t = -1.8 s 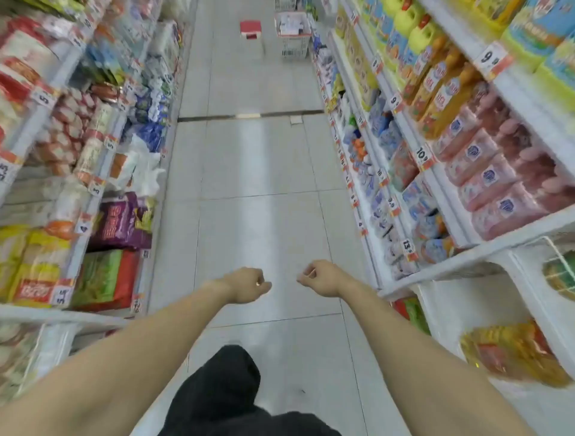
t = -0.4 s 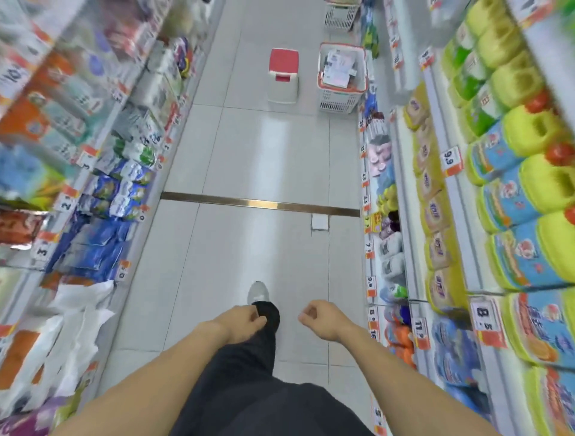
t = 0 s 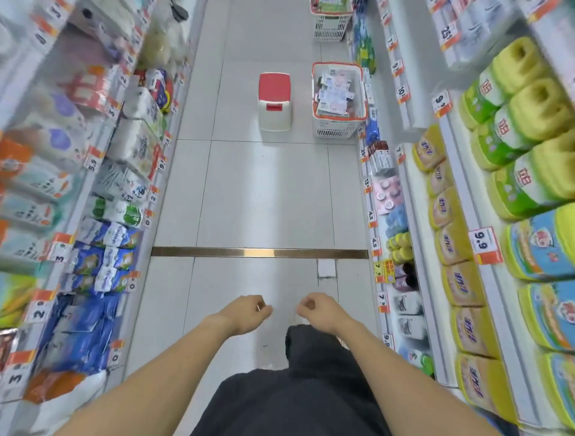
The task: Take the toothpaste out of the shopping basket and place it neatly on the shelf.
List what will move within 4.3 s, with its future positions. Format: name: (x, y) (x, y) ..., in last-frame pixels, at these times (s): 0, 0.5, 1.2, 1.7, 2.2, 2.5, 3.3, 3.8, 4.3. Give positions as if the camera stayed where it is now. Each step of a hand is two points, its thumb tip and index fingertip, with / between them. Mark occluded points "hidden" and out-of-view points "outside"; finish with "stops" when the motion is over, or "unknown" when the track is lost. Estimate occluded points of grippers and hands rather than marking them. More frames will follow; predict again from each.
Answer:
left hand: (270, 308)/(263, 314) (263, 158)/(257, 168) (236, 34)/(232, 43) outside outside outside outside outside (340, 68)/(343, 68)
right hand: (297, 308)/(299, 309) (297, 159)/(299, 164) (260, 30)/(264, 38) outside outside outside outside outside (338, 83)/(340, 80)

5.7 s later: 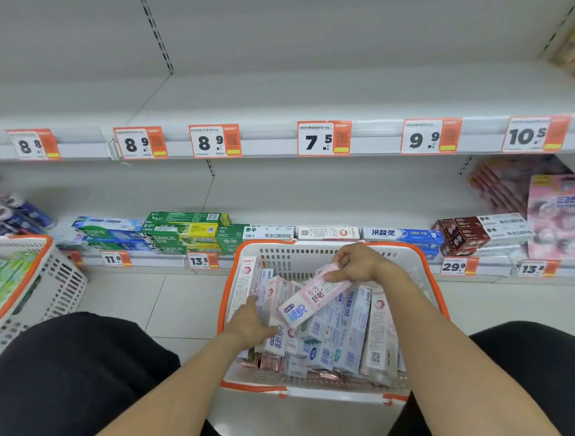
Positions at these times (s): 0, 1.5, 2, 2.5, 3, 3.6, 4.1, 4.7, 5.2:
pink and white toothpaste box: (314, 295) (223, 88) (155, 118) (153, 117) (151, 116) (159, 122) (153, 120) (147, 119) (147, 119)
pink and white toothpaste box: (274, 316) (213, 162) (159, 147) (141, 105) (164, 90) (161, 104) (156, 102) stops
white toothpaste box with green ends: (323, 319) (323, 319) (323, 319) (323, 319) (323, 319) (323, 319) (323, 319) (323, 319) (321, 303)
left hand: (280, 330)/(257, 294) (155, 133)/(167, 135) (73, 110)/(107, 115) (46, 73)/(65, 80) (122, 119)/(94, 94) (127, 125)/(101, 103) (126, 125)/(98, 105) (247, 191)/(246, 187) (329, 315)/(317, 286)
right hand: (324, 279)/(333, 267) (246, 76)/(262, 63) (177, 115)/(183, 99) (134, 80)/(134, 74) (157, 78)/(159, 60) (160, 101)/(160, 92) (155, 100)/(160, 93) (258, 193)/(260, 188) (373, 289)/(377, 274)

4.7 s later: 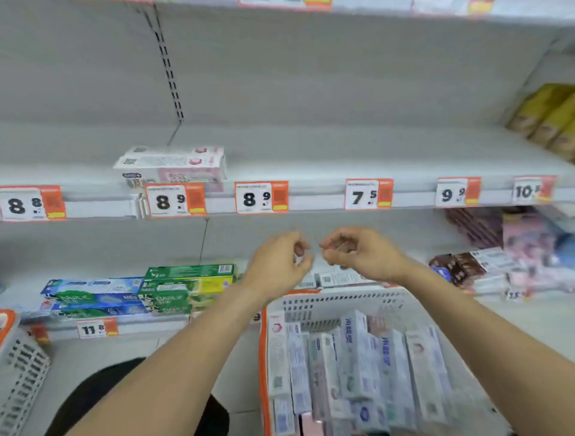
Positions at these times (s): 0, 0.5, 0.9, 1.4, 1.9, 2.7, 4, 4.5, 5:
white toothpaste box with green ends: (356, 353) (371, 353) (369, 356) (362, 335) (385, 300) (443, 257) (428, 197) (486, 137) (505, 142)
white toothpaste box with green ends: (397, 378) (397, 378) (397, 378) (399, 404) (422, 315) (478, 264) (494, 169) outside (510, 169)
left hand: (311, 254)/(307, 248) (381, 375)/(354, 341) (385, 385)/(347, 361) (377, 353)/(353, 346) (384, 307)/(368, 306) (448, 267)/(433, 253) (440, 199)/(419, 191) (495, 144)/(468, 139) (487, 166)/(445, 127)
right hand: (324, 255)/(324, 250) (419, 341)/(412, 323) (420, 369)/(401, 329) (382, 365)/(382, 337) (435, 301)/(417, 280) (463, 213)/(441, 216) (515, 173)/(494, 157) (489, 171)/(474, 142) (514, 154)/(511, 129)

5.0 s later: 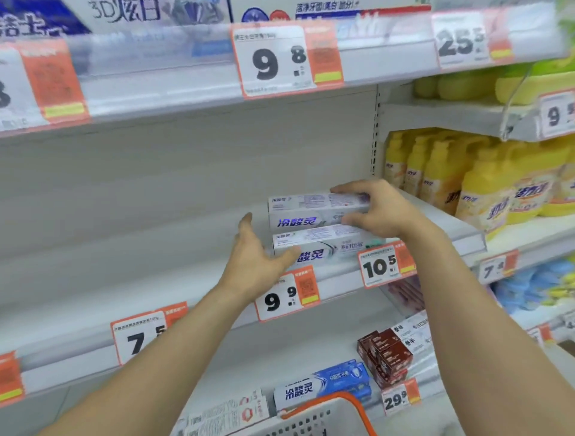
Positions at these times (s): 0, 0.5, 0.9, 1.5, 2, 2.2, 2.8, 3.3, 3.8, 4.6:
white toothpaste box with green ends: (319, 211) (330, 223) (378, 211) (416, 204) (415, 204) (416, 203) (410, 207) stops
white toothpaste box with green ends: (328, 245) (336, 244) (393, 230) (431, 222) (437, 223) (440, 223) (389, 236) stops
left hand: (301, 248)/(251, 209) (305, 253)/(283, 224) (359, 243)/(345, 227) (402, 236)/(377, 215) (402, 237)/(378, 213) (402, 237)/(375, 215) outside outside outside outside
right hand: (344, 219)/(333, 191) (350, 235)/(345, 215) (409, 227)/(409, 205) (441, 228)/(446, 196) (440, 229)/(448, 196) (439, 231)/(454, 190) outside outside outside outside

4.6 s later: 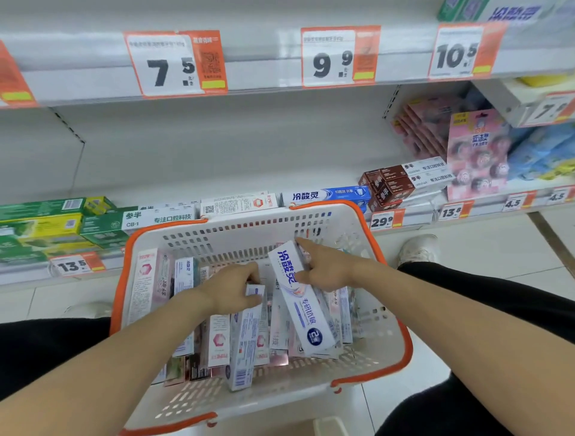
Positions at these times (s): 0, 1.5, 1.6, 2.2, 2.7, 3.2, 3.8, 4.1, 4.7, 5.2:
white toothpaste box with blue badge: (302, 298) (305, 190) (302, 178) outside outside outside outside outside (399, 12) (402, 2)
white toothpaste box with blue badge: (246, 335) (283, 236) (283, 224) (291, 127) (301, 100) (309, 45) outside outside outside outside
left hand: (262, 297)/(256, 284) (263, 188)/(259, 172) (263, 166)/(256, 144) (254, 70)/(249, 70) (240, 33)/(236, 36) outside outside (333, 13)/outside (351, 2)/outside (361, 2)/outside
right hand: (296, 275)/(296, 235) (297, 162)/(282, 148) (297, 149)/(281, 133) outside outside (385, 5)/outside outside outside (400, 6)/outside outside

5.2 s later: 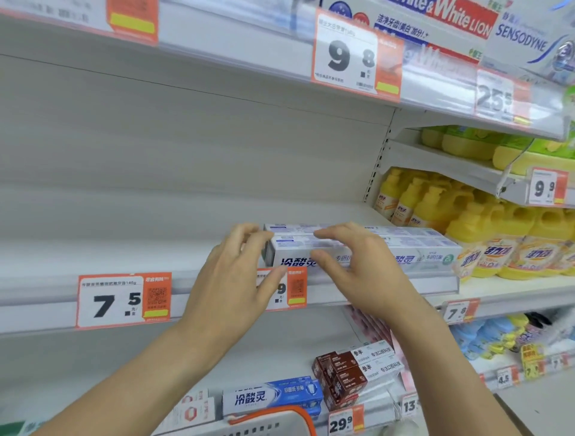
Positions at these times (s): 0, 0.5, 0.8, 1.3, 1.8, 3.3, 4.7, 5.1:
left hand: (285, 265)/(275, 232) outside outside outside outside outside (62, 370)/(73, 337) outside
right hand: (313, 248)/(313, 232) outside outside outside outside outside outside/(133, 358) outside/(34, 271)

